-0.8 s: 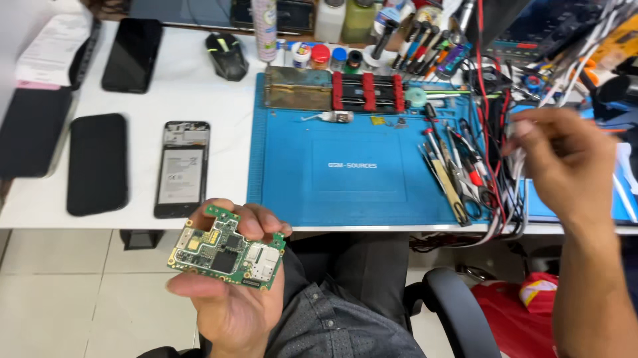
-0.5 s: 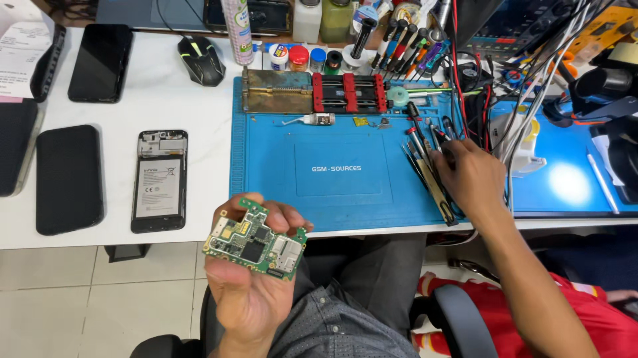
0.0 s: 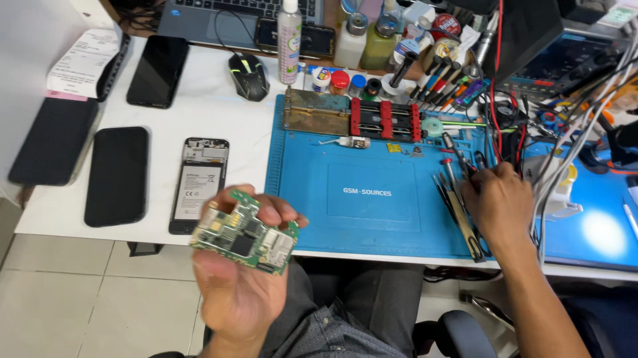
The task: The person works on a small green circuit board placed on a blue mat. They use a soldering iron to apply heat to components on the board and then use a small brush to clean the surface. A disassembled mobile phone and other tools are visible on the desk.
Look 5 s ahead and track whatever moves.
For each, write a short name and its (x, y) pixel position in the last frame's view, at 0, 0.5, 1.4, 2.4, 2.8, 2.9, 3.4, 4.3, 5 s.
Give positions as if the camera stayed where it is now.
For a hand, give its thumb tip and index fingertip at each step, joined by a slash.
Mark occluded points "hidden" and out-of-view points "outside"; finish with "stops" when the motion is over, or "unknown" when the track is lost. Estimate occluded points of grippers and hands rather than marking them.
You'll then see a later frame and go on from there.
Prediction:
small green circuit board: (245, 235) (242, 201) (293, 229) (329, 266) (318, 264) (334, 269) (332, 257) (322, 251) (336, 251)
small black cleaning brush: (481, 165) (385, 25) (325, 117) (405, 233) (395, 240) (389, 235) (388, 235) (383, 233) (376, 265)
left hand: (201, 259)/(245, 197) (203, 212)/(249, 169) (270, 242)/(299, 201) (304, 274)/(339, 230) (306, 278)/(340, 234) (307, 279)/(342, 234) (306, 264)/(344, 224) (302, 262)/(338, 223) (315, 266)/(346, 222)
right hand: (466, 179)/(474, 178) (423, 48)/(413, 40) (425, 147)/(426, 130) (404, 262)/(412, 248) (405, 270)/(414, 253) (402, 265)/(411, 252) (408, 264)/(420, 246) (405, 261)/(411, 246) (399, 277)/(406, 261)

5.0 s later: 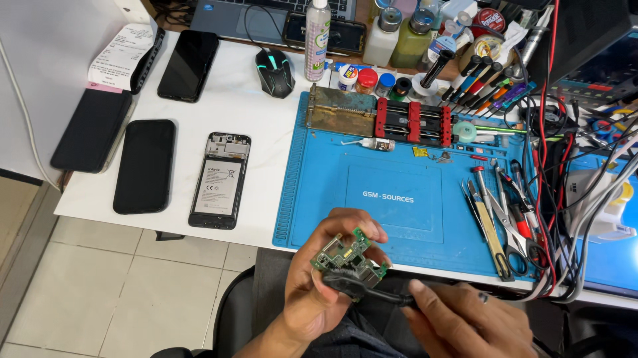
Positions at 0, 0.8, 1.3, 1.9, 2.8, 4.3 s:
small green circuit board: (350, 263) (356, 267) (327, 251) (334, 239) (344, 238) (371, 224)
small black cleaning brush: (389, 296) (392, 286) (385, 284) (394, 262) (507, 192) (527, 192)
left hand: (326, 279)/(363, 232) (333, 284)/(369, 237) (316, 282)/(351, 224) (315, 258)/(347, 208) (323, 252)/(354, 209) (365, 238)/(354, 209)
right hand: (418, 291)/(426, 275) (410, 289)/(417, 271) (405, 286)/(411, 269) (403, 276)/(409, 259) (509, 228)/(512, 229) (577, 81)/(571, 72)

